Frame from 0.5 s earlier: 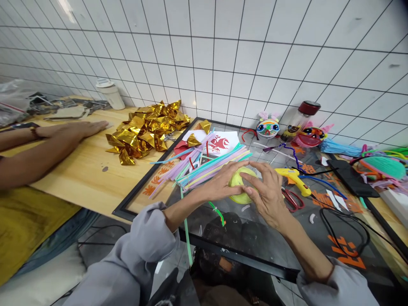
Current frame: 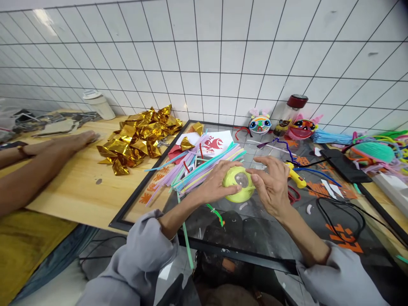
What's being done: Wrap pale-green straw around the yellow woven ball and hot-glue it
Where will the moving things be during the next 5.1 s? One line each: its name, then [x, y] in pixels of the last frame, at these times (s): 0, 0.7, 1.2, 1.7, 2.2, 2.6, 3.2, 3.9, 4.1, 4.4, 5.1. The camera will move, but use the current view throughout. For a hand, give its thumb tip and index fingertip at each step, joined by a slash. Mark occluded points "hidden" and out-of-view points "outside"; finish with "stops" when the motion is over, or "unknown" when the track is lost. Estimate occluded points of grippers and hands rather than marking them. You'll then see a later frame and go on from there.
pale-green fuzzy straw: hidden hidden hidden hidden [257, 190] [256, 189] [249, 190] [248, 189] [248, 189] [250, 190] [262, 186]
left hand: [241, 189]/[242, 167] [240, 188]/[241, 168] [246, 193]/[245, 173] [247, 195]/[241, 170] [243, 194]/[244, 172] [244, 195]/[241, 171] [244, 194]/[240, 169] [244, 193]/[240, 169] [244, 193]/[242, 172] [243, 195]/[238, 171] [245, 192]/[243, 172]
right hand: [254, 174]/[244, 172] [241, 179]/[236, 172] [244, 180]/[233, 175] [247, 182]/[238, 169] [268, 172]/[267, 179] [263, 175]/[259, 175] [253, 178]/[249, 173] [252, 178]/[248, 173] [254, 177]/[250, 171] [253, 177]/[250, 169] [250, 186]/[247, 175]

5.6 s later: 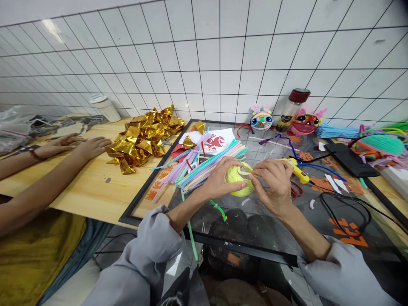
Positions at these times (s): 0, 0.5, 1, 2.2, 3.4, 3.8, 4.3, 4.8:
pale-green fuzzy straw: [284, 160] [275, 159] [261, 156] [255, 155] [256, 159] stops
left hand: [246, 185]/[244, 167] [247, 185]/[245, 167] [246, 186]/[247, 168] [244, 186]/[247, 170] [244, 187]/[240, 170] [243, 188]/[238, 173] stops
right hand: [252, 174]/[250, 177] [253, 172]/[249, 173] [255, 174]/[243, 176] [251, 176]/[244, 183] stops

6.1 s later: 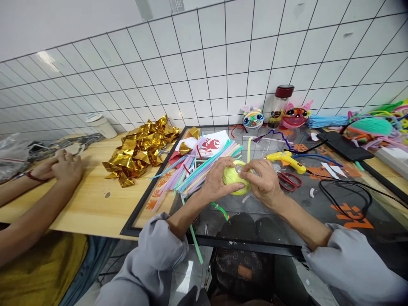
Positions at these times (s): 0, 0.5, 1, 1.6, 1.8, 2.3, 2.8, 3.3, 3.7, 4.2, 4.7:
pale-green fuzzy straw: [249, 154] [249, 154] [249, 155] [260, 157] [255, 153] [255, 151] [263, 158] [264, 156] [266, 157] [262, 160] [264, 161]
left hand: [244, 187]/[235, 169] [244, 187]/[234, 165] [244, 186]/[233, 170] [243, 185]/[234, 167] [243, 183]/[235, 167] [240, 180]/[239, 165] [248, 193]/[243, 168] [243, 185]/[240, 164] [247, 191]/[240, 163] [247, 191]/[238, 165] [248, 192]/[237, 159]
right hand: [246, 173]/[240, 178] [245, 174]/[239, 178] [245, 174]/[240, 178] [253, 173]/[240, 170] [266, 165]/[260, 156] [245, 170]/[242, 165] [252, 168]/[249, 169] [251, 163]/[250, 169] [252, 166]/[250, 161] [250, 168]/[240, 167] [248, 167]/[234, 165]

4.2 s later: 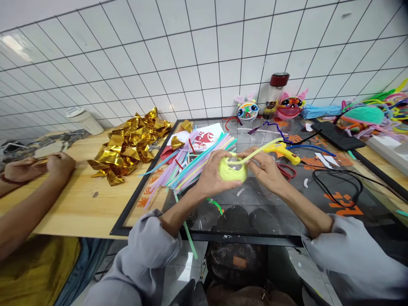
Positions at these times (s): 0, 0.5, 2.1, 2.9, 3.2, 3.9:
yellow woven ball: [233, 170] [234, 169] [232, 170] [225, 166] [227, 165] [230, 166]
pale-green fuzzy straw: [257, 152] [258, 153] [255, 139] [236, 138] [237, 135] [240, 136]
yellow hot glue gun: [282, 150] [282, 150] [282, 150] [277, 149] [280, 143] [253, 143]
left hand: [241, 184]/[232, 158] [243, 185]/[231, 152] [239, 179]/[232, 156] [232, 168]/[221, 152] [231, 167]/[221, 151] [237, 170]/[225, 150]
right hand: [244, 160]/[234, 160] [242, 160]/[228, 158] [242, 147]/[243, 152] [272, 154]/[285, 152] [275, 149]/[281, 149] [250, 155]/[260, 145]

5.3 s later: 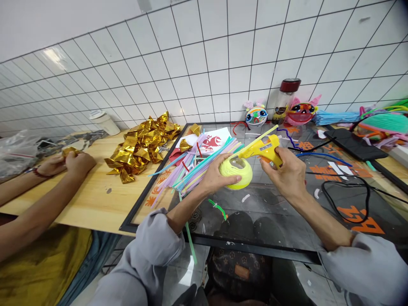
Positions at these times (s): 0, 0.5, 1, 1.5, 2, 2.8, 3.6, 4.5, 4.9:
pale-green fuzzy straw: [254, 142] [257, 143] [262, 152] [262, 151] [262, 152] [266, 157] [268, 158] [266, 154] [266, 154]
left hand: [242, 178]/[235, 156] [241, 180]/[237, 157] [241, 181]/[239, 158] [241, 180]/[237, 157] [241, 182]/[237, 158] stops
right hand: [262, 159]/[267, 155] [263, 160]/[269, 159] [264, 161]/[275, 166] [267, 159]/[273, 162] [264, 160]/[270, 165] [268, 162]/[272, 166] [268, 162]/[268, 162] [269, 159]/[269, 158] [269, 160]/[268, 158]

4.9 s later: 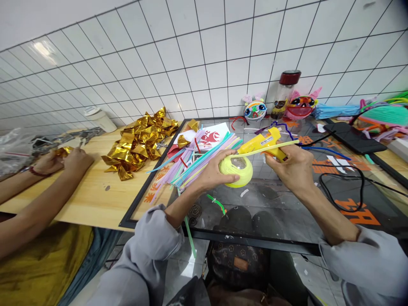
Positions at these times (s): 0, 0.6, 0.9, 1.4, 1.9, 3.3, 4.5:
pale-green fuzzy straw: [265, 149] [265, 149] [266, 150] [265, 150] [266, 151] [246, 152] [245, 171]
yellow hot glue gun: [266, 142] [266, 143] [266, 143] [266, 145] [265, 146] [298, 162] [298, 162]
right hand: [268, 155]/[267, 153] [267, 155]/[270, 157] [266, 155]/[267, 155] [267, 157]/[273, 161] [266, 158]/[271, 161] [250, 158]/[240, 144] [249, 164]/[240, 167]

